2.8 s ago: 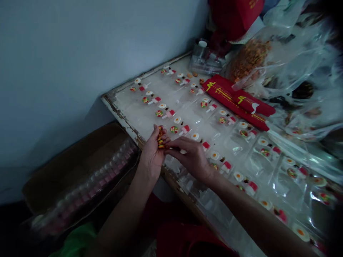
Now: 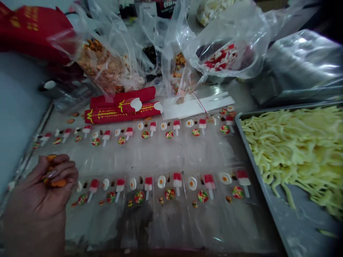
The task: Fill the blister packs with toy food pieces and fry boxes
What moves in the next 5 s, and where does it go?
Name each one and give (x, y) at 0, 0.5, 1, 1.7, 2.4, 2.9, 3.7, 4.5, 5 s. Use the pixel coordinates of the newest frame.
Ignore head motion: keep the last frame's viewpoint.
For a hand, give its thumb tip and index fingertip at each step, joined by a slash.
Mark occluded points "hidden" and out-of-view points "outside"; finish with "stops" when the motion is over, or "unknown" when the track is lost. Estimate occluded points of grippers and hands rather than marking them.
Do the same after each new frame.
handful of tiny toy burgers: (54, 173) outside outside outside outside outside outside outside outside
left hand: (53, 162)/(49, 161) outside outside outside outside outside outside outside outside

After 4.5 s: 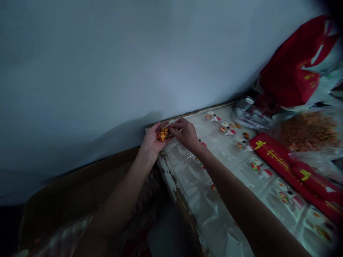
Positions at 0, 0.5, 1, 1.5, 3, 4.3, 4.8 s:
handful of tiny toy burgers: (163, 133) (161, 134) (161, 134) (162, 134) (191, 126) (205, 127) (221, 136)
left hand: (161, 123)/(167, 121) (160, 124)/(166, 122) (158, 124)/(164, 121) (159, 122)/(165, 120) (192, 113)/(197, 113) (206, 115)/(213, 116) (226, 124)/(231, 124)
right hand: (171, 129)/(167, 128) (176, 125)/(174, 124) (175, 122)/(172, 121) (173, 119)/(170, 118) (202, 112)/(205, 109) (219, 123)/(220, 121) (234, 134)/(235, 133)

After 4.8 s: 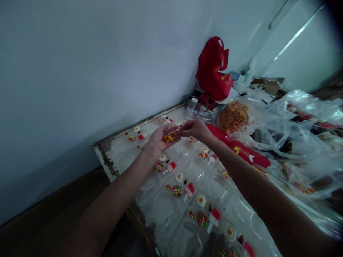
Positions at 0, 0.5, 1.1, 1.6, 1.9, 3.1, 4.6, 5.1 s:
handful of tiny toy burgers: (169, 138) (171, 142) (170, 142) (182, 144) (186, 150) (189, 159) (203, 169) (227, 175)
left hand: (169, 126)/(174, 125) (173, 133)/(177, 131) (173, 134)/(177, 131) (184, 130)/(188, 131) (187, 140)/(191, 139) (191, 146)/(197, 147) (206, 151)/(214, 154) (228, 158)/(235, 159)
right hand: (179, 133)/(180, 132) (187, 136)/(183, 136) (185, 137)/(182, 135) (189, 143)/(186, 141) (202, 151)/(202, 149) (206, 153)/(203, 152) (216, 173)/(216, 164) (233, 177)/(229, 175)

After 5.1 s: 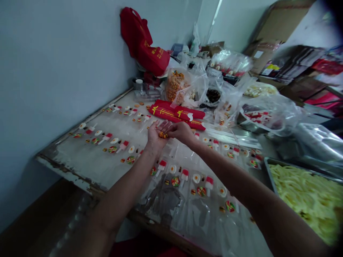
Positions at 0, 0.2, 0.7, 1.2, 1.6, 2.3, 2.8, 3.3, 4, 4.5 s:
handful of tiny toy burgers: (162, 134) (171, 132) (167, 141) (171, 140) (188, 139) (190, 143) (209, 144) (206, 140) (234, 152) (238, 158)
left hand: (159, 121)/(165, 120) (166, 122)/(171, 122) (165, 129)/(170, 129) (171, 129)/(177, 129) (193, 130)/(198, 128) (194, 133)/(199, 132) (213, 134)/(219, 133) (208, 126)/(215, 127) (237, 135)/(245, 140) (243, 149)/(247, 147)
right hand: (167, 134)/(166, 133) (177, 132)/(177, 131) (188, 140)/(185, 141) (183, 134)/(184, 134) (201, 135)/(199, 134) (203, 146)/(207, 144) (222, 146)/(223, 145) (226, 153)/(224, 152) (236, 155)/(229, 149) (254, 157)/(256, 156)

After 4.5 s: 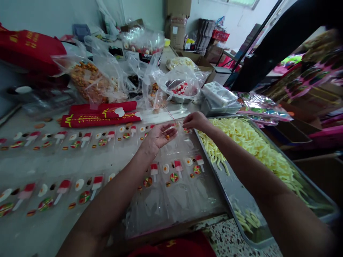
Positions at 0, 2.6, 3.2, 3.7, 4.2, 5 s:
short stack of red fry boxes: (128, 108) (128, 108) (128, 108) (118, 111) (137, 117) (173, 127)
left hand: (168, 127)/(171, 123) (107, 184)/(113, 170) (113, 238)/(127, 208) (106, 118)/(108, 107) (136, 129)/(137, 109) unknown
right hand: (181, 128)/(182, 126) (214, 172)/(216, 160) (228, 201)/(232, 190) unknown

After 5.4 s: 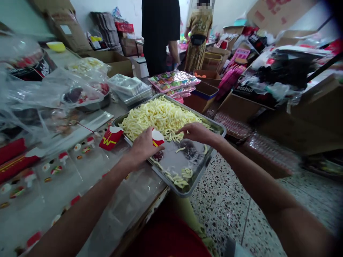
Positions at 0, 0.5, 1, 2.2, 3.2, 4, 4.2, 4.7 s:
red fry box: (157, 139) (162, 149) (172, 155) (150, 151) (156, 150) (172, 156) (164, 155) (149, 147)
left hand: (165, 146)/(156, 128) (168, 160)/(162, 137) (171, 159)/(172, 147) (153, 158)/(152, 135) (158, 157)/(156, 137) (177, 163)/(176, 144) (168, 157)/(167, 138) (156, 153)/(149, 134)
right hand: (182, 135)/(176, 135) (184, 141)/(183, 141) (174, 154)/(172, 158) (178, 144)/(177, 146) (178, 147)/(179, 150) (174, 153)/(168, 149) (167, 151)/(162, 146) (168, 140)/(167, 142)

